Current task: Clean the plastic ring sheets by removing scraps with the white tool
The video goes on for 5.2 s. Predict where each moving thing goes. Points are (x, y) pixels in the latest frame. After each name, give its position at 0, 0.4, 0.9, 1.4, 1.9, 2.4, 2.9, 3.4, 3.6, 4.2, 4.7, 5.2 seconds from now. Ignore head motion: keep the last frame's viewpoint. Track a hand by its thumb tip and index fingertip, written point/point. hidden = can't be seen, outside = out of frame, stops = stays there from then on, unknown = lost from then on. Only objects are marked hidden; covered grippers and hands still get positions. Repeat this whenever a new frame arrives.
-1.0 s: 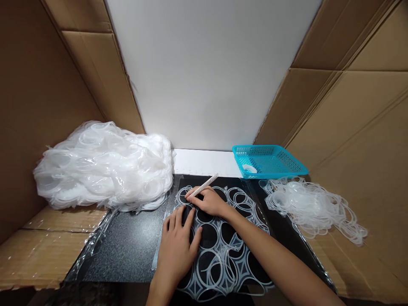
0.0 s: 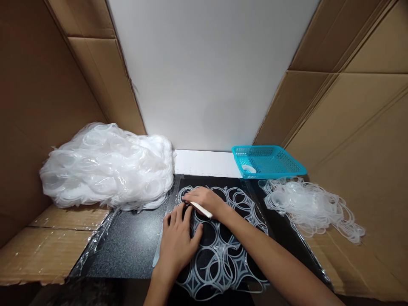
white pen-shaped tool: (200, 208) (206, 186) (205, 186) (199, 202) (196, 193) (203, 186) (197, 203) (217, 147) (224, 148) (240, 157) (248, 167) (241, 172)
translucent plastic ring sheet: (217, 241) (215, 240) (215, 239) (215, 239) (214, 239) (214, 236) (213, 237) (215, 233) (216, 233) (219, 226) (222, 225) (223, 227)
left hand: (198, 223)/(193, 206) (194, 223)/(193, 209) (195, 223)/(193, 209) (195, 223)/(193, 207) (195, 223)/(193, 206) (196, 224)/(193, 208) (196, 221)/(191, 208) (196, 222)/(192, 209) (195, 222)/(192, 209) (213, 183)/(212, 188) (206, 181)/(204, 184) (221, 191)/(222, 189)
right hand: (186, 204)/(181, 204) (188, 196)/(184, 199) (188, 199)/(185, 202) (186, 205)/(182, 209) (184, 199)/(179, 203) (187, 197)/(185, 201) (188, 196)/(182, 195) (209, 154)/(205, 155) (210, 158)/(207, 160) (217, 172)/(212, 174) (230, 171)/(224, 174) (226, 179)/(219, 184)

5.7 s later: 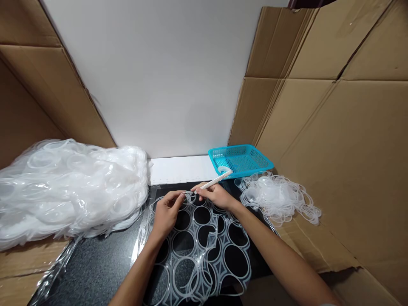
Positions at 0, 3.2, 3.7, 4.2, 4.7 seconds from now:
white pen-shaped tool: (215, 181) hidden (244, 230) (404, 151) (295, 221)
translucent plastic ring sheet: (197, 241) (196, 241) (197, 248) (312, 154) (272, 191)
left hand: (186, 194)/(187, 194) (179, 196)/(182, 197) (178, 229)/(176, 226) (257, 157)/(254, 161) (248, 206)/(251, 193)

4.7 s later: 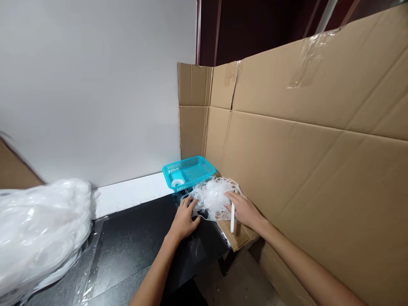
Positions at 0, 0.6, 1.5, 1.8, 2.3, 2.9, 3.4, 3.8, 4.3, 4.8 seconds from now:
white pen-shaped tool: (233, 217) (258, 229) (61, 234) (63, 228) (58, 200) (162, 150) (168, 164) (190, 264) (188, 268) (189, 261)
translucent plastic ring sheet: hidden hidden hidden (33, 253) outside (128, 207) (104, 179) (135, 253) (133, 255) (132, 255)
left hand: (198, 215)/(200, 203) (124, 238)/(121, 221) (8, 262)/(19, 255) outside (18, 274)/(26, 254) (98, 230)/(106, 231) (31, 202)/(40, 192) (91, 300)/(85, 299) outside/(62, 279) (111, 221)/(107, 214)
right hand: (228, 202)/(224, 195) (231, 214)/(225, 214) (27, 248)/(37, 230) (37, 231)/(51, 235) outside/(15, 203) (120, 140)/(141, 157) (145, 154)/(157, 165) (176, 241)/(172, 239) (176, 244)/(173, 247) (176, 245)/(174, 246)

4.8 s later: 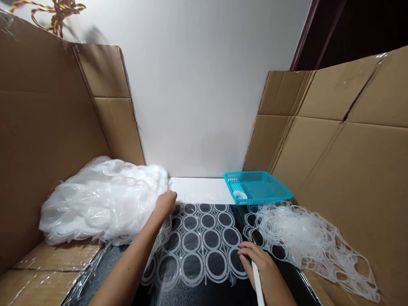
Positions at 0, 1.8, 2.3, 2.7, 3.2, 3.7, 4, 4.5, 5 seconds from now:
white pen-shaped tool: (258, 284) (274, 295) outside outside (255, 227) (252, 219) (248, 210) (275, 243) (268, 246)
right hand: (242, 256)/(238, 256) (260, 274)/(251, 268) unknown

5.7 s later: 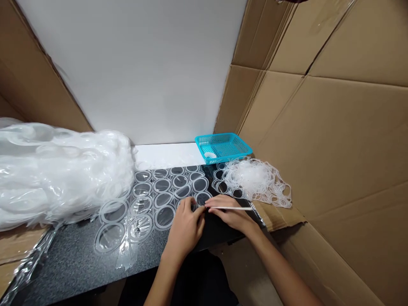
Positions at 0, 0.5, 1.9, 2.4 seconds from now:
white pen-shaped tool: (230, 208) (225, 176) (220, 183) (217, 195)
left hand: (201, 215)/(207, 209) (205, 220)/(209, 219) (211, 217)/(210, 203) (211, 216)/(209, 200)
right hand: (209, 208)/(204, 208) (209, 173)/(203, 173) (205, 190)/(204, 194) (203, 194)/(196, 194)

